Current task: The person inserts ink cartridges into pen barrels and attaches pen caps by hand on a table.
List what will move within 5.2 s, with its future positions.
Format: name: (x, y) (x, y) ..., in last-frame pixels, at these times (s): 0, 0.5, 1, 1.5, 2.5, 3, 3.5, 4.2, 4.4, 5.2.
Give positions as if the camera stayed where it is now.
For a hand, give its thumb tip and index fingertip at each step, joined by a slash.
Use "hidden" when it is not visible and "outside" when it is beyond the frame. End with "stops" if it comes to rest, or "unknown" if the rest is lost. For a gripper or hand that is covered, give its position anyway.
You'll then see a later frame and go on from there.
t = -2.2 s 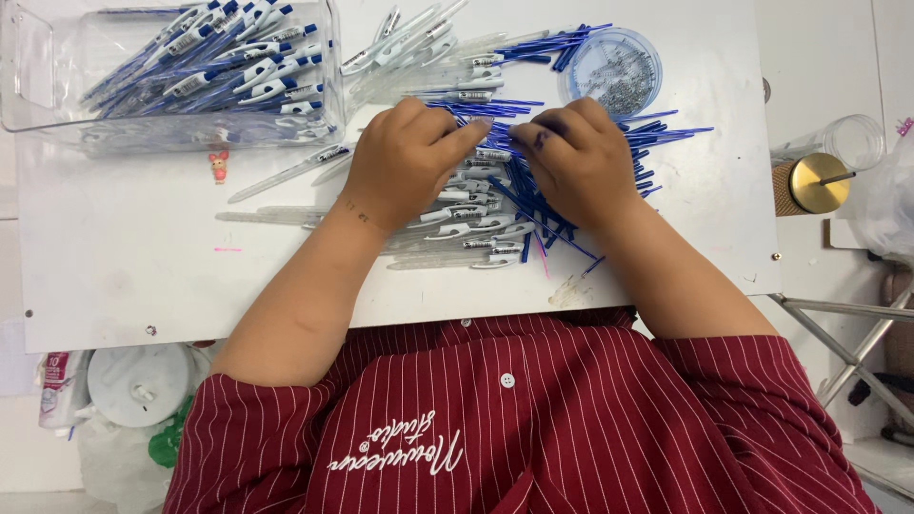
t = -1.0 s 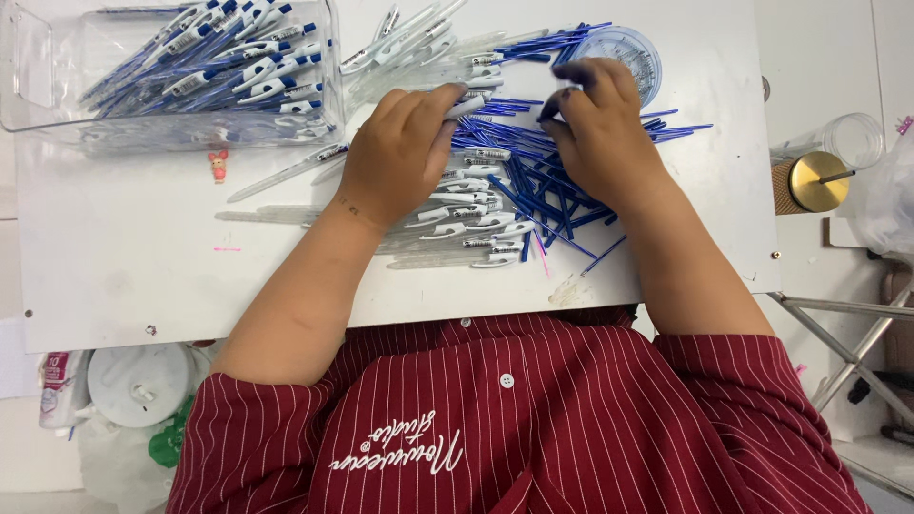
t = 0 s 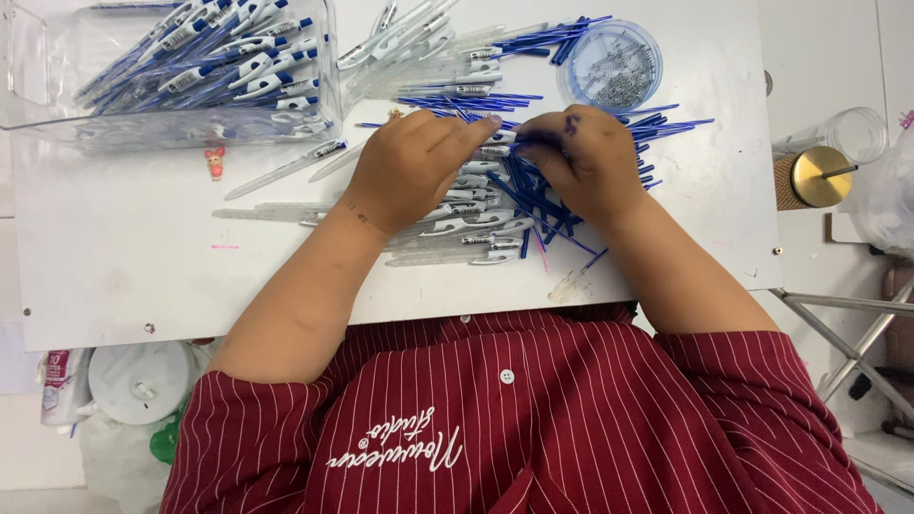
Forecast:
clear pen barrel with white clip: (500, 137) (486, 125) (493, 129) (490, 123) (503, 136) (509, 139) (416, 59) (227, 48) stops
clear pen barrel with white clip: hidden hidden hidden hidden hidden hidden hidden (414, 118) (417, 114) (465, 125)
dark blue pen plunger cap: hidden (526, 119) (527, 126) (530, 116) (531, 135) hidden hidden (262, 41) stops
left hand: (471, 145)/(494, 117) (464, 137)/(474, 103) (453, 140)/(481, 119) (462, 136)/(477, 107) (475, 143)/(487, 124) (478, 148)/(487, 134) (382, 60)/(379, 61) (409, 128)/(397, 130) (411, 124)/(401, 126) (460, 136)/(457, 121)
right hand: (519, 139)/(522, 128) (548, 116)/(541, 110) (551, 120)/(545, 135) (549, 117)/(546, 109) (533, 124)/(534, 127) (540, 119)/(539, 147) (629, 75)/(599, 64) (636, 54)/(631, 48) (609, 76)/(609, 51) (562, 94)/(560, 78)

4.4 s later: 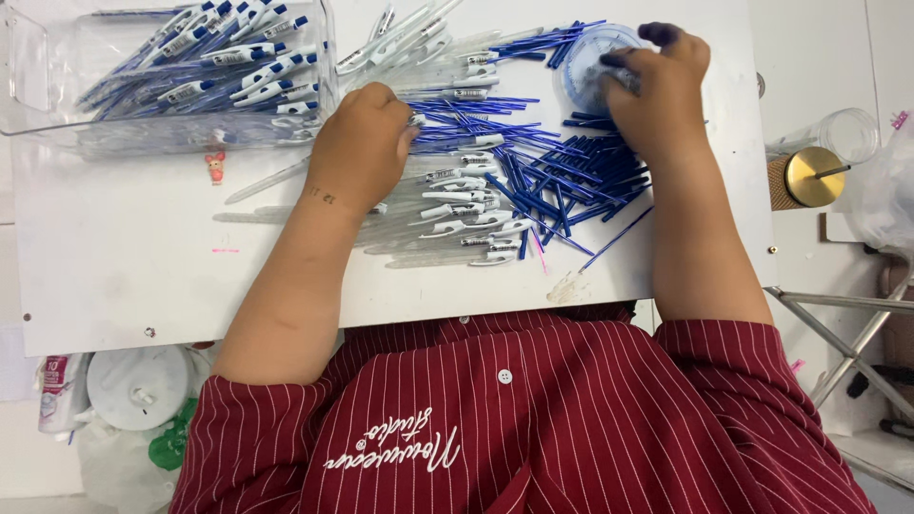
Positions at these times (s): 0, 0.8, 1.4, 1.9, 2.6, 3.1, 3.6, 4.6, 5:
clear pen barrel with white clip: (416, 120) (463, 130) (486, 145) (477, 134) (442, 101) (452, 100) (459, 115) (449, 114) (450, 115)
thin blue ink cartridge: hidden hidden hidden (513, 128) (522, 110) (524, 94) (503, 100) hidden hidden
left hand: (410, 129)/(400, 131) (459, 140)/(456, 127) (476, 155)/(480, 133) (468, 142)/(472, 124) (437, 112)/(440, 93) (421, 118)/(453, 95) (440, 132)/(461, 106) (441, 122)/(445, 105) (440, 123)/(447, 106)
right hand: (604, 81)/(604, 56) (559, 99)/(557, 83) (508, 142)/(509, 142) (524, 123)/(529, 101) (555, 93)/(556, 98) (602, 78)/(589, 80) (537, 119)/(533, 85) (564, 132)/(559, 116) (579, 126)/(573, 111)

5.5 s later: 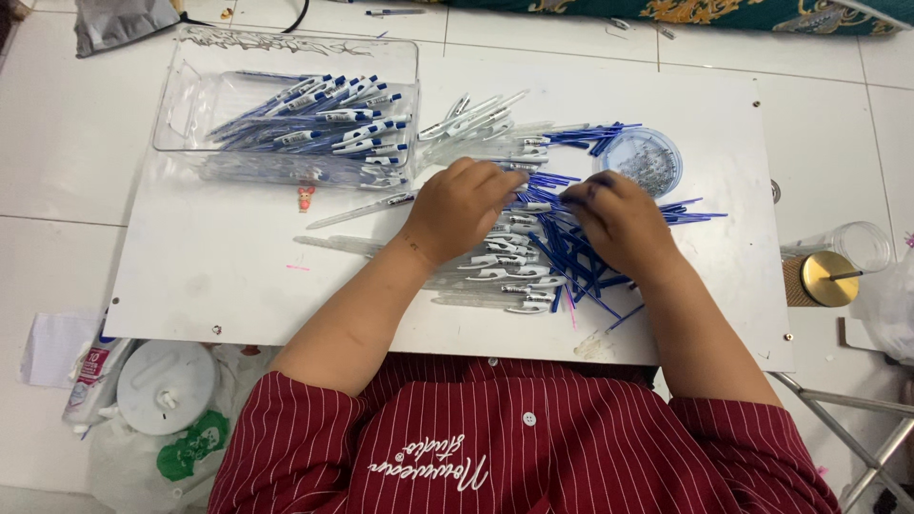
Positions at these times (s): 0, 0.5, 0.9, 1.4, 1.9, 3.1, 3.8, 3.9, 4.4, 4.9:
clear pen barrel with white clip: (518, 187) (534, 203) (540, 206) (541, 213) (529, 193) (549, 211) (543, 197) (539, 193) (547, 189) (385, 68)
dark blue pen plunger cap: (551, 198) (553, 200) (554, 200) (553, 208) (554, 196) hidden hidden (569, 195) (576, 193) (415, 61)
left hand: (511, 190)/(520, 178) (521, 202)/(533, 193) (524, 204)/(542, 195) (526, 212)/(544, 205) (520, 198)/(532, 181) (535, 218)/(542, 211) (525, 203)/(547, 177) (528, 199)/(540, 168) (522, 195)/(520, 190) (358, 93)/(367, 64)
right hand: (573, 201)/(565, 195) (563, 207)/(557, 192) (563, 204)/(561, 195) (555, 210)/(550, 198) (572, 197)/(572, 190) (560, 210)/(559, 221) (569, 198)/(568, 192) (578, 193)/(576, 190) (588, 183)/(577, 194) (681, 148)/(684, 123)

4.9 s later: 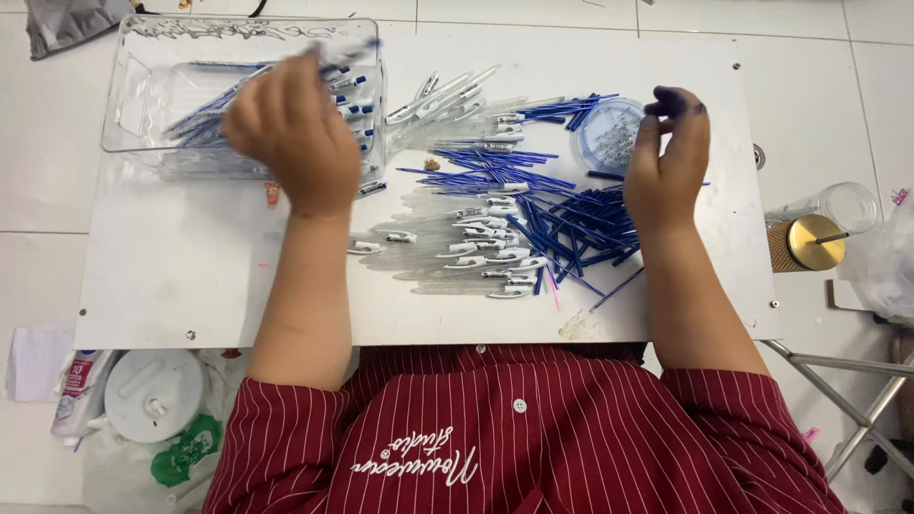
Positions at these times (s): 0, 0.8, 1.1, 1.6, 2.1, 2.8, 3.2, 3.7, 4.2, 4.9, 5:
clear pen barrel with white clip: hidden hidden hidden hidden (519, 168) (478, 141) (488, 137) (494, 137) stops
thin blue ink cartridge: hidden hidden hidden hidden hidden hidden (538, 159) (590, 124) (584, 127) (559, 145) (549, 136)
left hand: (313, 82)/(320, 49) (454, 179)/(456, 175) (475, 192)/(472, 180) (466, 170)/(463, 166) (472, 168)/(469, 160) (463, 160)/(463, 141) (452, 155)/(464, 145) stops
right hand: (657, 120)/(659, 93) (613, 150)/(618, 140) (612, 149)/(617, 136) (584, 146)/(581, 134) (554, 162)/(550, 162) (561, 182)/(557, 168) (569, 163)/(563, 159) (651, 121)/(637, 116) (651, 123)/(636, 120) (597, 145)/(590, 133) (593, 148)/(594, 109)

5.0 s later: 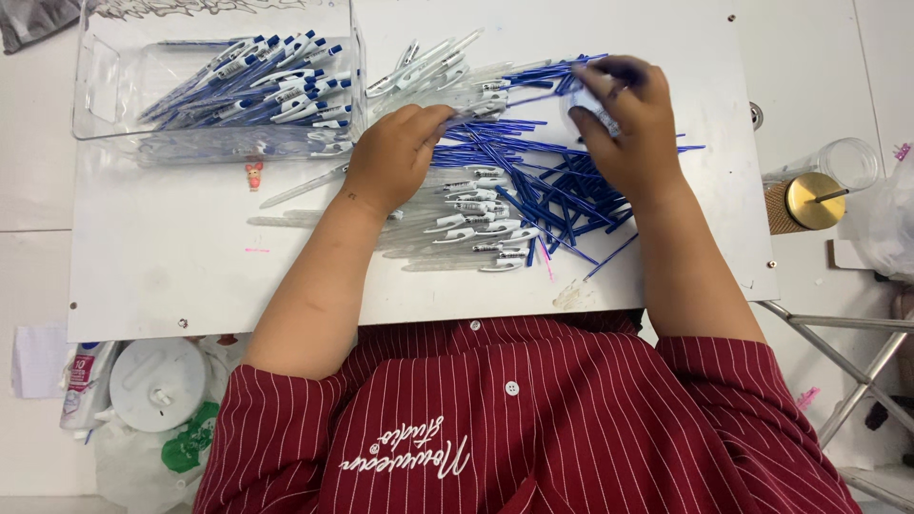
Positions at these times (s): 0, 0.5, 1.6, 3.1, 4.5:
clear pen barrel with white clip: (481, 109) (478, 101) (485, 113) (504, 135) hidden
dark blue pen plunger cap: hidden hidden (542, 108) (538, 132) hidden
left hand: (434, 130)/(453, 116) (433, 128)/(445, 119) (444, 136)/(457, 121) (459, 146)/(479, 136) (246, 59)/(233, 16)
right hand: (578, 109)/(578, 66) (582, 141)/(578, 134) (575, 111)/(572, 101) (543, 128)/(534, 124) (625, 79)/(629, 59)

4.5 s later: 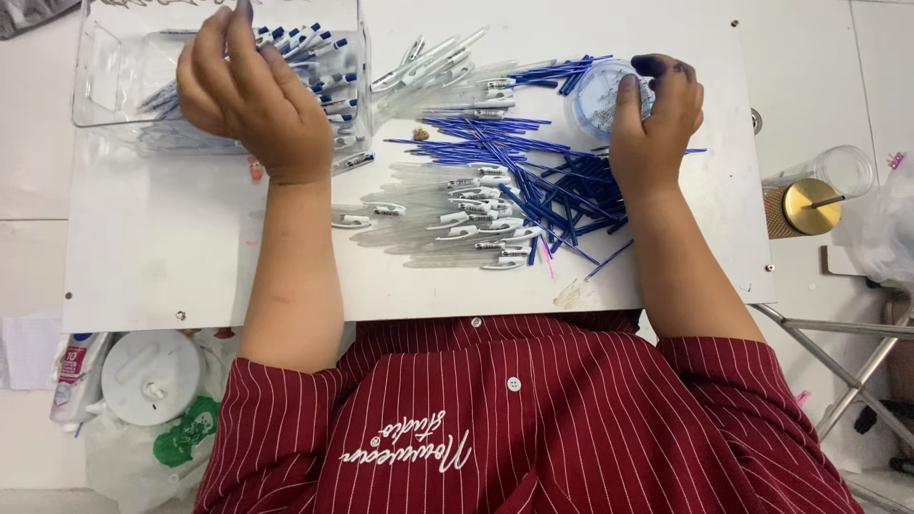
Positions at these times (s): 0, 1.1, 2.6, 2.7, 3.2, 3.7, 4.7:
clear pen barrel with white clip: hidden (484, 167) (486, 169) (485, 166) (479, 126) stops
left hand: (256, 51)/(245, 8) (465, 163)/(470, 139) (469, 171)/(466, 164) (468, 166)/(465, 160) (462, 143)/(455, 129) (463, 146)/(467, 126) (462, 139)/(462, 126)
right hand: (632, 82)/(636, 62) (596, 117)/(600, 110) (602, 112)/(610, 97) (602, 114)/(611, 104) (614, 99)/(616, 90) (554, 138)/(549, 123) (552, 149)/(553, 133)

